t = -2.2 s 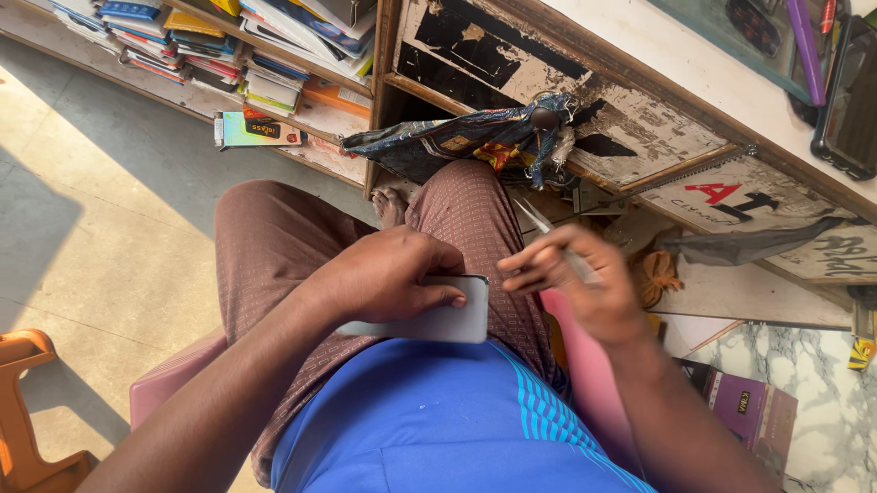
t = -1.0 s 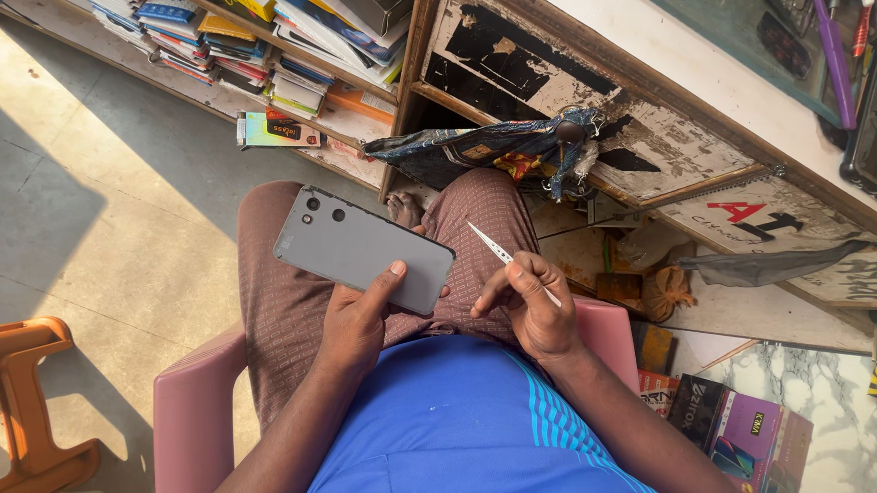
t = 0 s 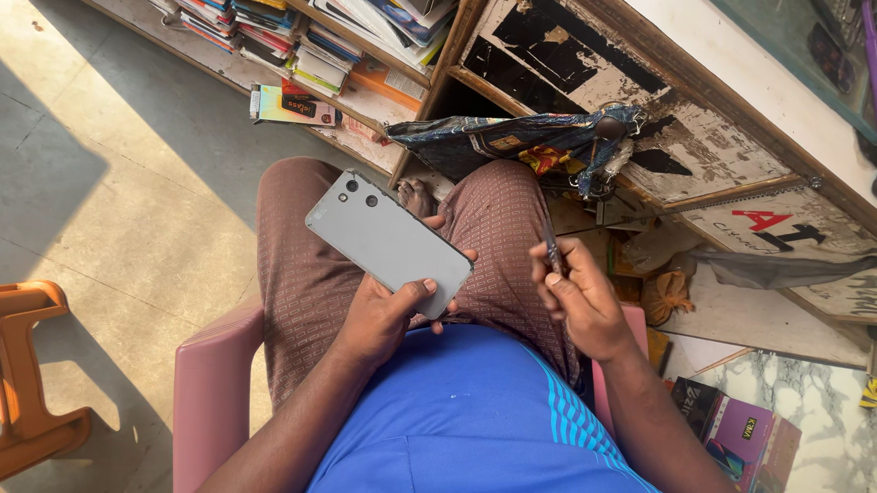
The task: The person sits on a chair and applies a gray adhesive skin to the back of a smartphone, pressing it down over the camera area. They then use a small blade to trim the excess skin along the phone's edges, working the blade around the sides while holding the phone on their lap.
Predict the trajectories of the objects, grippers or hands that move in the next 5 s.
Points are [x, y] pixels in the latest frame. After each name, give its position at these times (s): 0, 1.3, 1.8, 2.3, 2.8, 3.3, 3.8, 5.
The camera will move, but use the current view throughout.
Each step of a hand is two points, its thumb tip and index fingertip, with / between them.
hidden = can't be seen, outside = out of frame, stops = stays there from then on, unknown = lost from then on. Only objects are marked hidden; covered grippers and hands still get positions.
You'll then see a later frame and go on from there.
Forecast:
gray phone back panel: [389, 242] [399, 248] [408, 252] [415, 257] stops
metal tweezers: [554, 255] [504, 289] [498, 301] [495, 305] [491, 309] [487, 312] [495, 302] hidden
left hand: [430, 285]/[433, 219] [430, 295]/[445, 234] [428, 295]/[453, 247] [435, 302]/[457, 260] [433, 305]/[461, 265] [433, 305]/[460, 265] [430, 301]/[456, 263] [431, 301]/[454, 262]
right hand: [548, 271]/[530, 242] [512, 295]/[506, 280] [498, 309]/[504, 290] [502, 306]/[497, 296] [504, 312]/[491, 296] [495, 317]/[493, 305] [499, 309]/[499, 299] [514, 284]/[497, 282]

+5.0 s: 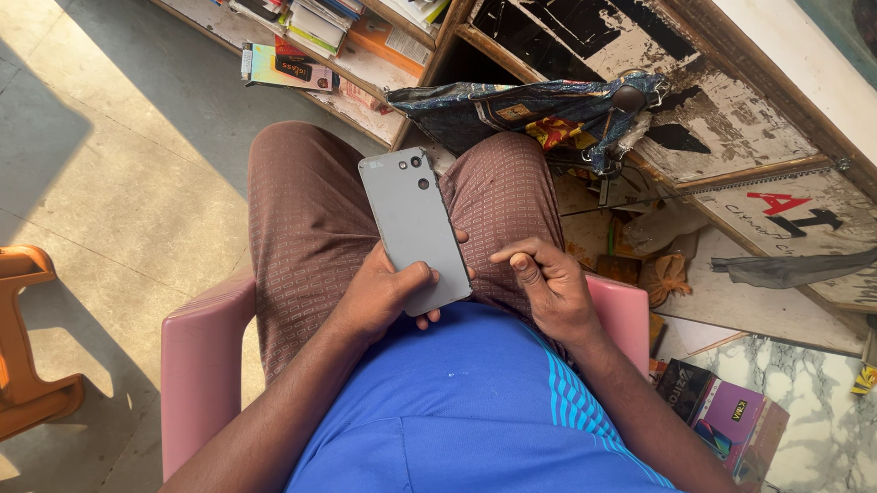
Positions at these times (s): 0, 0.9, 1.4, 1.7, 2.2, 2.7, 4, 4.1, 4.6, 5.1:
gray phone back panel: [415, 230] [443, 233] [464, 231] [454, 230] [446, 234] [437, 229] [451, 232] [453, 233] [460, 231] [465, 230]
metal tweezers: hidden [517, 232] [509, 229] [505, 227] [506, 226] [512, 224] [553, 227] [554, 230] [553, 226] [555, 222]
thin black adhesive strip: hidden hidden hidden hidden hidden [472, 234] [503, 219] [504, 220] [510, 221] [513, 221]
left hand: [430, 276]/[454, 236] [453, 290]/[458, 269] [449, 281]/[465, 244] [447, 274]/[460, 265] [434, 266]/[454, 240] [433, 259]/[449, 256] [436, 263]/[456, 256] [435, 264]/[455, 249] [436, 263]/[455, 223] [437, 265]/[451, 222]
right hand: [517, 261]/[499, 259] [472, 230]/[473, 216] [471, 223]/[489, 225] [486, 231]/[487, 233] [485, 228]/[477, 228] [492, 231]/[490, 238] [523, 241]/[529, 247] [527, 240]/[534, 246] [539, 238]/[549, 239] [538, 235]/[545, 231]

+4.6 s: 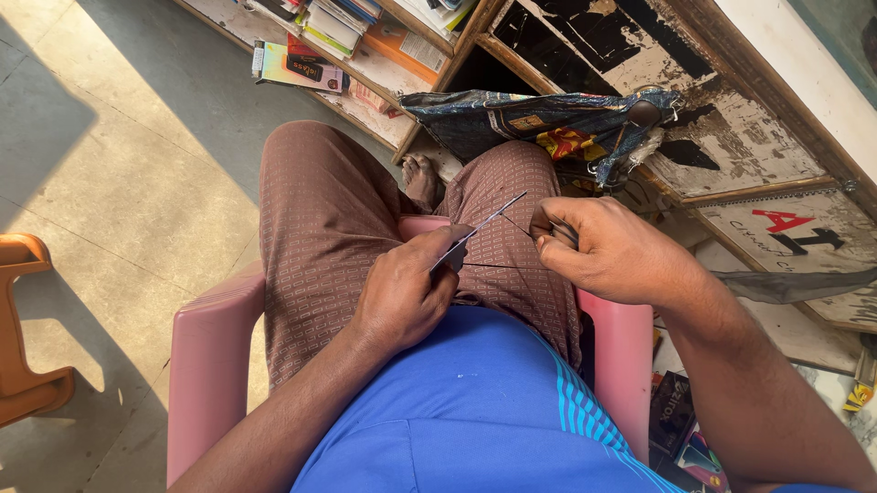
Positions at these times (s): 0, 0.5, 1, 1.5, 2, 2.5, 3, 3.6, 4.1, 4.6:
metal tweezers: [563, 236] [566, 232] [551, 233] [530, 253] [513, 270] [564, 205] [559, 199] [600, 163] [652, 127] [636, 147]
thin black adhesive strip: [521, 229] [525, 229] [515, 220] [506, 231] [510, 234] [511, 217] [512, 199] [550, 169] [581, 148] hidden
left hand: [445, 267]/[465, 229] [446, 270]/[462, 228] [443, 266]/[452, 251] [445, 265]/[454, 252] [446, 268]/[457, 249] [446, 266]/[454, 271] [458, 248]/[463, 289] [462, 251]/[470, 288] [462, 254]/[464, 290] [464, 254]/[466, 295]
right hand: [549, 247]/[558, 248] [549, 244]/[556, 240] [510, 264]/[518, 244] [491, 272]/[487, 257] [517, 297]/[526, 283] [525, 226]/[529, 220] [526, 202]/[532, 193] [571, 162]/[579, 153] [624, 121]/[628, 112] [711, 74]/[719, 64]

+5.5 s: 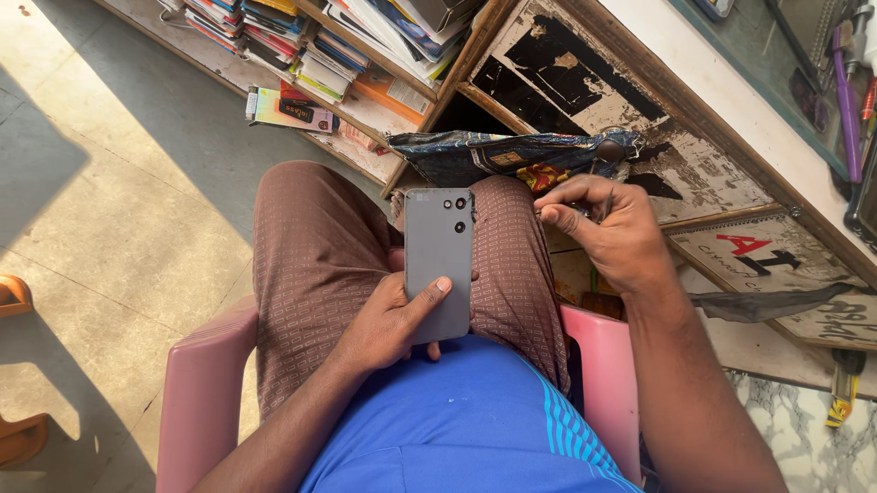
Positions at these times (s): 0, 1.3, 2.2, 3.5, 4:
gray phone back panel: [438, 264] [448, 291] [439, 294] [423, 292] [420, 289]
metal tweezers: [582, 210] [509, 236] [579, 197] hidden hidden
left hand: [445, 281]/[456, 307] [464, 285]/[478, 274] [444, 256]/[476, 253] [422, 249]/[457, 245] [417, 246]/[453, 243]
right hand: [542, 219]/[540, 201] [482, 238]/[492, 235] [533, 191]/[539, 186] [525, 215]/[516, 194] [831, 139]/[836, 112]

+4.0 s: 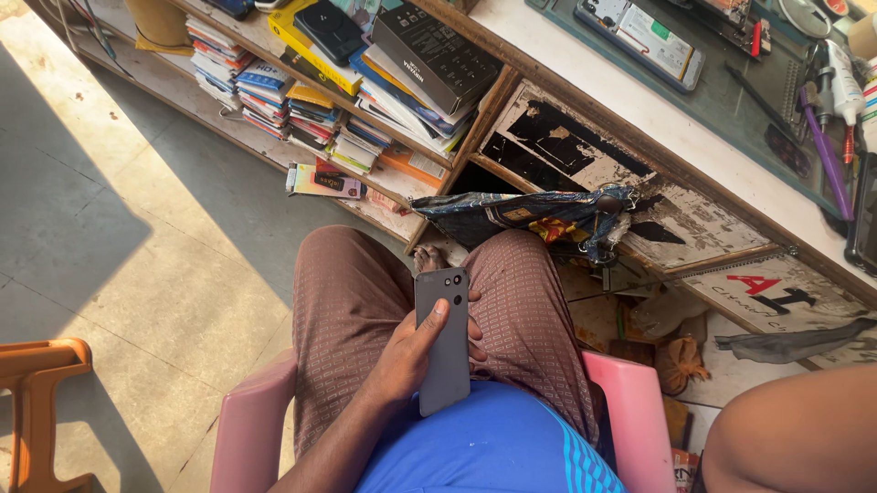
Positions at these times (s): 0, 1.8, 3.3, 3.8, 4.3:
metal tweezers: hidden hidden hidden [506, 263] [509, 281]
left hand: [439, 300]/[472, 297] [429, 289]/[462, 287] [437, 290]/[469, 284] [377, 287]/[461, 287] [371, 284]/[431, 245]
right hand: [794, 192]/[794, 169] outside unknown

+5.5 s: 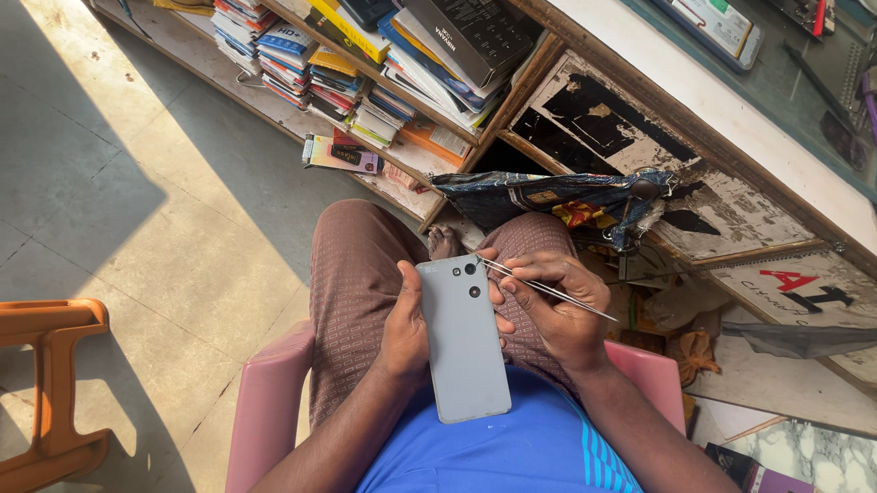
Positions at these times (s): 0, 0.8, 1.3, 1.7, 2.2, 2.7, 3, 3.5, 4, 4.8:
metal tweezers: [547, 289] [545, 298] [542, 289] [546, 270] [561, 275] [605, 269] [603, 266] [568, 289] [542, 295] [591, 283]
right hand: [507, 284]/[516, 274] [508, 290]/[515, 285] [506, 286]/[511, 278] [525, 273]/[528, 262] [551, 283]/[550, 272] [610, 276]/[608, 264] [576, 263]/[585, 253] [521, 277]/[531, 268] [516, 282]/[519, 275] [635, 259]/[559, 264]

